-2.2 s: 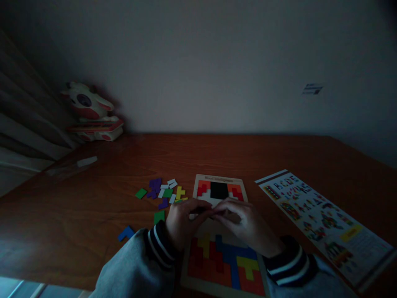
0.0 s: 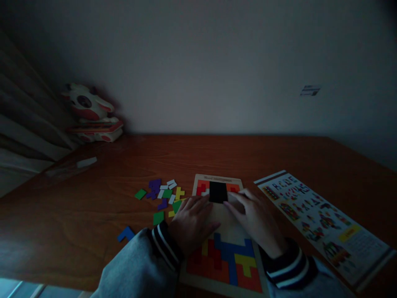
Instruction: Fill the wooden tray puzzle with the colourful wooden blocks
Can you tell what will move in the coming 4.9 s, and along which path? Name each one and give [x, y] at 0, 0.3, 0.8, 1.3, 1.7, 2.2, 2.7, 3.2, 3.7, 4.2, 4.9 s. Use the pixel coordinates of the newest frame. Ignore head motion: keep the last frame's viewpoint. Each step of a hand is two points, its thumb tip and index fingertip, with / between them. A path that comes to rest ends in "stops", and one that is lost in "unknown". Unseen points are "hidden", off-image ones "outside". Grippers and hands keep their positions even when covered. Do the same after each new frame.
yellow T-shaped block: hidden hidden hidden hidden [180, 203] [180, 203] [183, 199] [185, 196] [239, 187] [230, 198] [230, 198]
yellow T-shaped block: hidden hidden hidden hidden [171, 209] [177, 209] [185, 205] stops
left hand: [218, 224]/[214, 206] [207, 213]/[206, 199] [177, 207]/[180, 196] [177, 210]/[185, 202] [173, 209]/[180, 201] [171, 214]/[178, 206] [168, 211]/[178, 208] [168, 211]/[182, 204] [172, 207]/[183, 205] [178, 207]/[186, 207] [177, 207]/[186, 206]
right hand: [228, 201]/[228, 195] [238, 195]/[236, 194] [237, 195]/[235, 195] [236, 193]/[234, 192] [237, 195]/[235, 195] [196, 209]/[191, 204] [182, 206]/[181, 196] [187, 198]/[187, 196] [245, 192]/[240, 187] [242, 206]/[231, 204] [237, 210]/[227, 203]

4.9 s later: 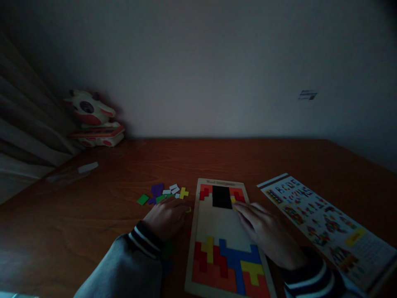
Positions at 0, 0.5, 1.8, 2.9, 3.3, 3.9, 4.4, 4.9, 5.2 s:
yellow T-shaped block: [189, 209] [189, 209] hidden [206, 200] [221, 187] [224, 195] [210, 204] [209, 201] [209, 200]
blue L-shaped block: [167, 265] [167, 265] [167, 265] [167, 265] [167, 265] [170, 231] hidden hidden hidden
left hand: [181, 212]/[190, 211] [181, 212]/[191, 211] [181, 208]/[193, 204] [202, 203]/[202, 199] [182, 222]/[171, 216] [177, 230]/[162, 224] [191, 217]/[184, 219] [192, 220]/[192, 217] [196, 225]/[197, 217]
right hand: [242, 215]/[231, 207] [242, 217]/[231, 206] [232, 210]/[225, 198] [210, 204]/[208, 203] [223, 191]/[219, 187] [223, 192]/[220, 188] [212, 201]/[207, 194] [214, 216]/[207, 211] [213, 216]/[208, 212]

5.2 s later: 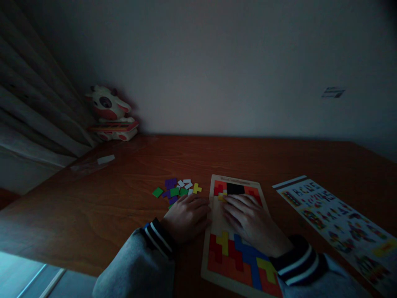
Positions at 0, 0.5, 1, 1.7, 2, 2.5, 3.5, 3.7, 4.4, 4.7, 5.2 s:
left hand: [210, 220]/[211, 213] [206, 215]/[210, 212] [205, 229]/[221, 219] [201, 207]/[206, 203] [212, 216]/[216, 206] [213, 214]/[218, 203] [194, 211]/[172, 180] [185, 208]/[168, 183] [187, 202]/[187, 188] [182, 199]/[185, 190] [181, 194]/[185, 190]
right hand: [227, 213]/[222, 209] [249, 200]/[246, 190] [268, 205]/[264, 205] [268, 206]/[265, 198] [258, 210]/[251, 197] [253, 213]/[243, 199] unknown

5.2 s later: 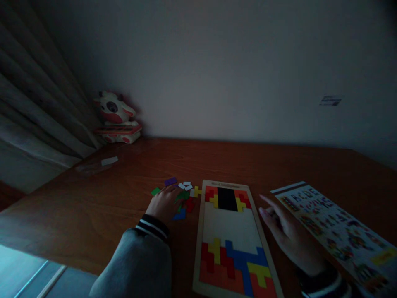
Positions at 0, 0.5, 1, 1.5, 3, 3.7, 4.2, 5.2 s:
green square block: [185, 195] [185, 195] [184, 194] [197, 192] [247, 212] stops
green square block: [181, 196] [175, 195] [172, 192] [180, 187] [209, 210] [212, 210] [210, 206] [209, 204]
left hand: [181, 196]/[185, 192] [179, 197]/[181, 191] [175, 192]/[178, 187] [184, 190]/[185, 185] [210, 214]/[209, 211] [213, 218]/[215, 211] [210, 214]/[211, 207] [208, 212]/[208, 196]
right hand: [263, 212]/[260, 198] [216, 205]/[212, 201] [185, 198]/[187, 193] [199, 196]/[195, 190] [251, 221]/[245, 212] [252, 220]/[245, 210] [252, 221]/[245, 210] [253, 221]/[246, 204]

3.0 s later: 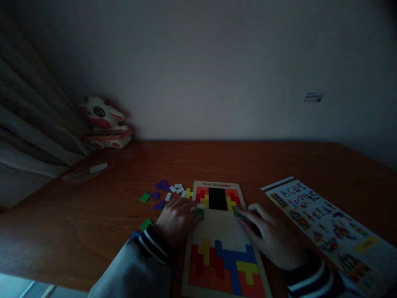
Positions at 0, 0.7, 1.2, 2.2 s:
left hand: [200, 216]/[200, 214] [204, 221]/[206, 213] [201, 217]/[203, 209] [199, 215]/[199, 198]

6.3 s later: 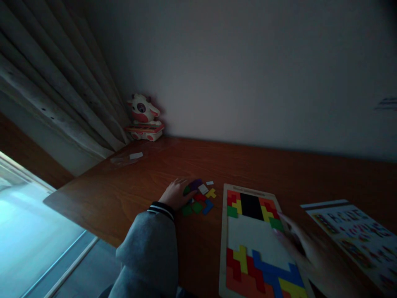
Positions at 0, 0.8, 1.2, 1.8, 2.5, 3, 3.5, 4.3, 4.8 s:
purple block: [195, 185] [195, 183] [193, 184] [195, 189] [197, 188] [193, 186] [193, 184] [197, 185] [207, 188]
left hand: [197, 191]/[198, 179] [200, 189]/[200, 180] [198, 186]/[200, 182] [203, 195]/[201, 188] [197, 186]/[206, 185] [196, 182]/[195, 175] [197, 187]/[199, 185] [200, 187]/[202, 185] [213, 190]/[216, 188]

